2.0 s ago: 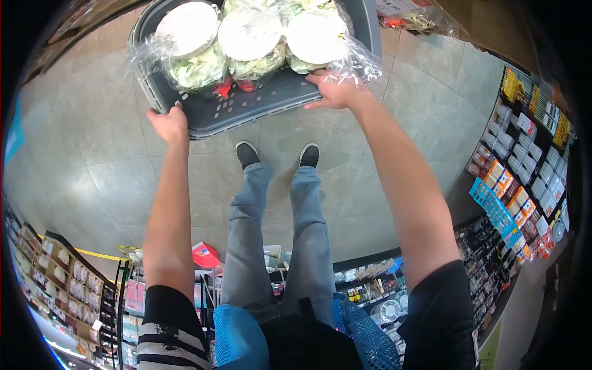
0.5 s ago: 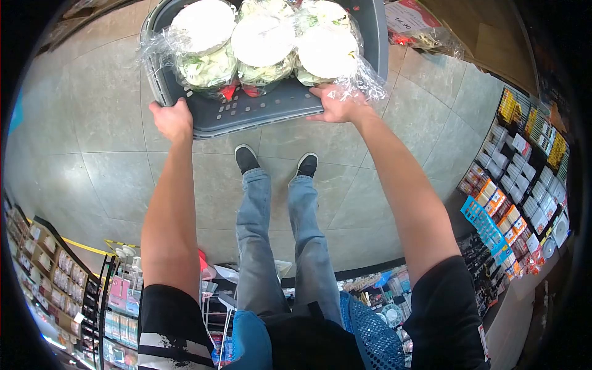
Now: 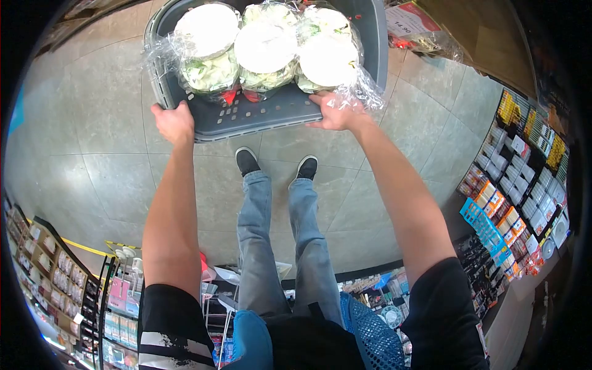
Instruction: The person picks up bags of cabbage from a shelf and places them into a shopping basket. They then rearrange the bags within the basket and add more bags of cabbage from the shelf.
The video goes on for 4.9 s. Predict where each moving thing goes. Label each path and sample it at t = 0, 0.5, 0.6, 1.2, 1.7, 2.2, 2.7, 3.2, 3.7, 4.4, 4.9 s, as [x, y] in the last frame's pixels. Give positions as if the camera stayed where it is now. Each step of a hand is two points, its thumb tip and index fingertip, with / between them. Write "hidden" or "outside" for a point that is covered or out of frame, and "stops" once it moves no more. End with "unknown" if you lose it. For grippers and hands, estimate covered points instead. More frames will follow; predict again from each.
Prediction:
bag of cabbage with white bowl: [327, 54] [328, 58] [328, 61] [324, 64] [324, 68] [327, 69] [322, 65] [322, 66] [325, 63] [310, 65] [358, 35]
left hand: [182, 103]/[158, 106] [180, 102]/[157, 105] [180, 101]/[157, 104] [177, 96]/[153, 98] [175, 94]/[151, 94] [176, 91]/[153, 90] [177, 89]/[154, 89] [175, 94]/[146, 95] [293, 227]/[267, 222] [284, 222]/[254, 210] unknown
right hand: [310, 126]/[314, 95] [303, 133]/[311, 104] [302, 135]/[309, 105] [298, 134]/[306, 109] [294, 134]/[303, 112] [292, 136]/[300, 112] [292, 137]/[300, 110] [287, 135]/[298, 111] [320, 174]/[322, 155] [334, 88]/[346, 90] [446, 51]/[431, 59]

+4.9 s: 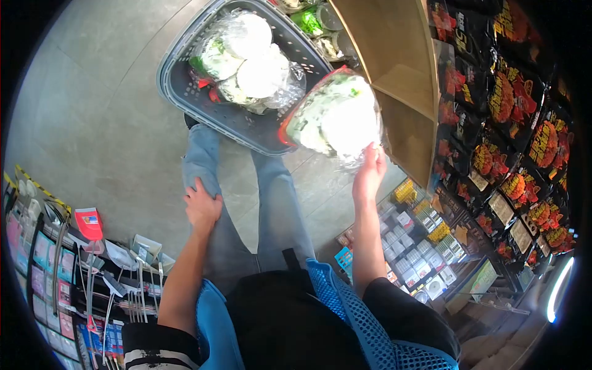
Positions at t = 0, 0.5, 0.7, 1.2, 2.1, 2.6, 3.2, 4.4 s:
bag of cabbage with white bowl: [335, 115] [392, 62] [395, 62] [397, 70] [393, 66] [390, 70] stops
bag of cabbage with white bowl: [257, 78] [257, 78] [257, 78] [257, 78] [257, 78] [257, 80] [253, 81] [288, 79]
right hand: [372, 143]/[362, 143] [415, 79]/[405, 79] [418, 79]/[416, 73] [423, 87]/[424, 80] [403, 88]/[432, 98] [260, 91]/[282, 68] [292, 62]/[271, 83] [342, 84]/[336, 86]

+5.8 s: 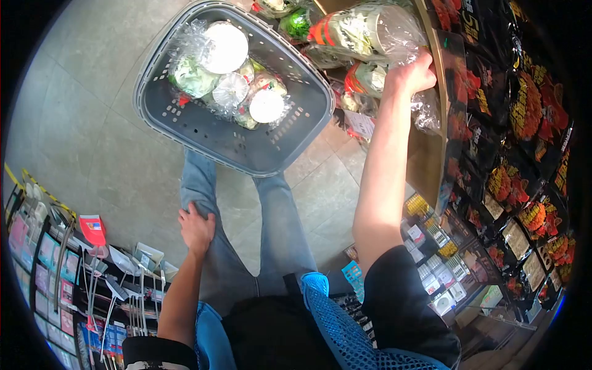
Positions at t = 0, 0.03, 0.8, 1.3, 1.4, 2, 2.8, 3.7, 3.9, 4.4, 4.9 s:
bag of cabbage with white bowl: [368, 31] [369, 31] [366, 34] [358, 38] [357, 39] [365, 46] [357, 46] [372, 29] stops
bag of green cabbage with white bowl: [209, 59] [209, 59] [209, 59] [209, 59] [209, 59] [209, 59] [209, 59] [208, 59] [205, 62] [213, 64] [286, 14]
left hand: [209, 217]/[190, 204] [209, 217]/[190, 204] [208, 217]/[190, 205] [208, 217]/[196, 200] [226, 209]/[220, 188] [391, 68]/[397, 44] [335, 52]/[340, 15] [183, 82]/[175, 64] [176, 110]/[169, 95] [164, 78]/[168, 82] [221, 12]/[232, 20]
right hand: [425, 47]/[425, 43] [426, 47]/[427, 43] [421, 38]/[419, 37] [415, 53]/[410, 54] [418, 54]/[410, 58] [361, 110]/[377, 100] [362, 72]/[356, 69] [211, 62]/[224, 39] [212, 56]/[219, 45] [212, 63]/[215, 56] [335, 2]/[342, 6]

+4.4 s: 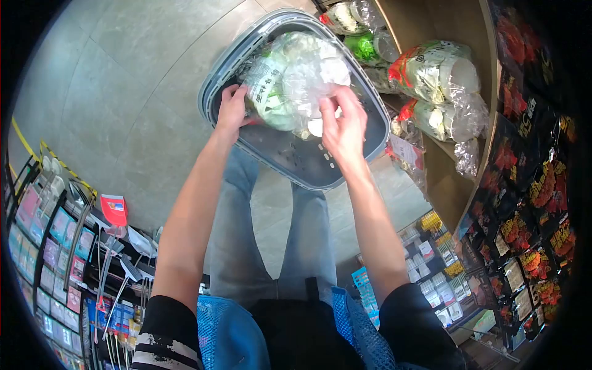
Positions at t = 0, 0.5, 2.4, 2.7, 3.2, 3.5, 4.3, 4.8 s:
bag of green cabbage with white bowl: [296, 81] [388, 61] hidden hidden hidden hidden hidden hidden
bag of cabbage with white bowl and red trim: [294, 96] [294, 96] [294, 96] [294, 96] [294, 96] [293, 93] [296, 96] [303, 108]
left hand: [243, 86]/[241, 87] [335, 45]/[335, 50] [419, 25]/[420, 26] [379, 16]/[375, 13] [296, 129]/[287, 119] [303, 126]/[287, 107] [299, 127]/[294, 128] [311, 159]/[309, 156]
right hand: [323, 100]/[327, 93] [446, 87]/[448, 89] [442, 44]/[468, 41] [369, 114]/[380, 97] [325, 160]/[324, 153] [331, 141]/[338, 131] [316, 121]/[309, 130] [306, 126]/[301, 136]

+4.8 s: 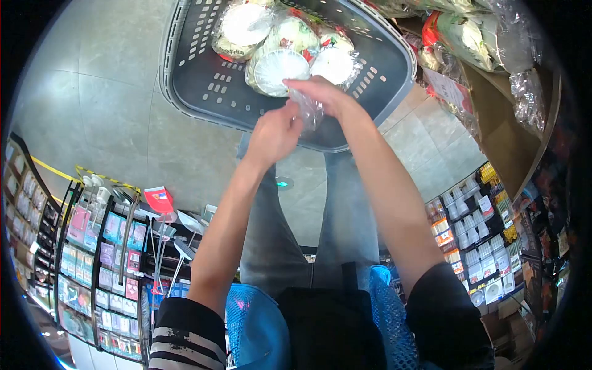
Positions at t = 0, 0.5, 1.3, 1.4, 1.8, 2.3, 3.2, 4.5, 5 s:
bag of cabbage with white bowl and red trim: [283, 57] [320, 88] [489, 161] [494, 153] [505, 127] [493, 101] stops
bag of cabbage with white bowl and red trim: [243, 28] [243, 28] [243, 28] [243, 28] [243, 28] [243, 28] [243, 28] [251, 32] [257, 31]
left hand: [297, 120]/[296, 116] [291, 149]/[297, 150] [280, 152]/[280, 144] [282, 154]/[282, 145] [289, 156]/[290, 146] [294, 155]/[293, 146] [297, 148]/[296, 140] [286, 73]/[274, 55] [265, 58]/[263, 61]
right hand: [285, 79]/[289, 91] [318, 118]/[327, 138] [493, 184]/[482, 191] [497, 174]/[487, 181] [519, 146]/[513, 147] [524, 115]/[520, 114] [494, 125]/[483, 105] [383, 131]/[371, 123] [322, 111]/[328, 94]

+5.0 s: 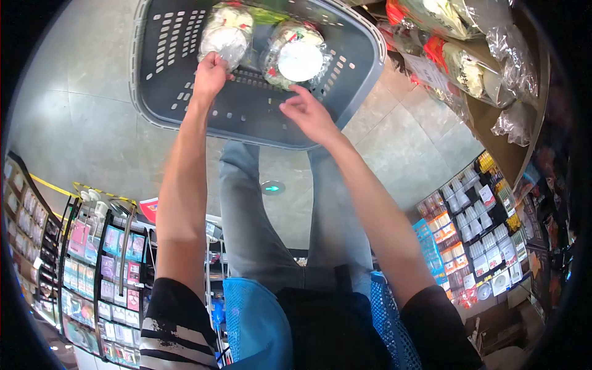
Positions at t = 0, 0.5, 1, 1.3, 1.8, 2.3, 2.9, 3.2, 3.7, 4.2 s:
bag of cabbage with white bowl and red trim: [227, 37] [246, 94] [354, 174] [423, 176] [483, 138] [483, 111] [488, 106] [489, 103] [489, 103] [488, 108]
left hand: [226, 62]/[225, 65] [285, 209]/[277, 210] [392, 286]/[391, 289] [432, 281]/[437, 270] [396, 233]/[398, 226] [373, 231]/[374, 226] [364, 232]/[367, 227] [421, 167]/[425, 141] [473, 95]/[460, 71] [294, 83]/[290, 62]
right hand: [282, 107]/[290, 89] [245, 137]/[299, 87] [392, 237]/[399, 207] [452, 220]/[450, 199] [509, 172]/[505, 153] [519, 135]/[518, 121] [527, 117]/[525, 105] [516, 137]/[512, 120] [503, 129]/[490, 103] [439, 141]/[429, 131]

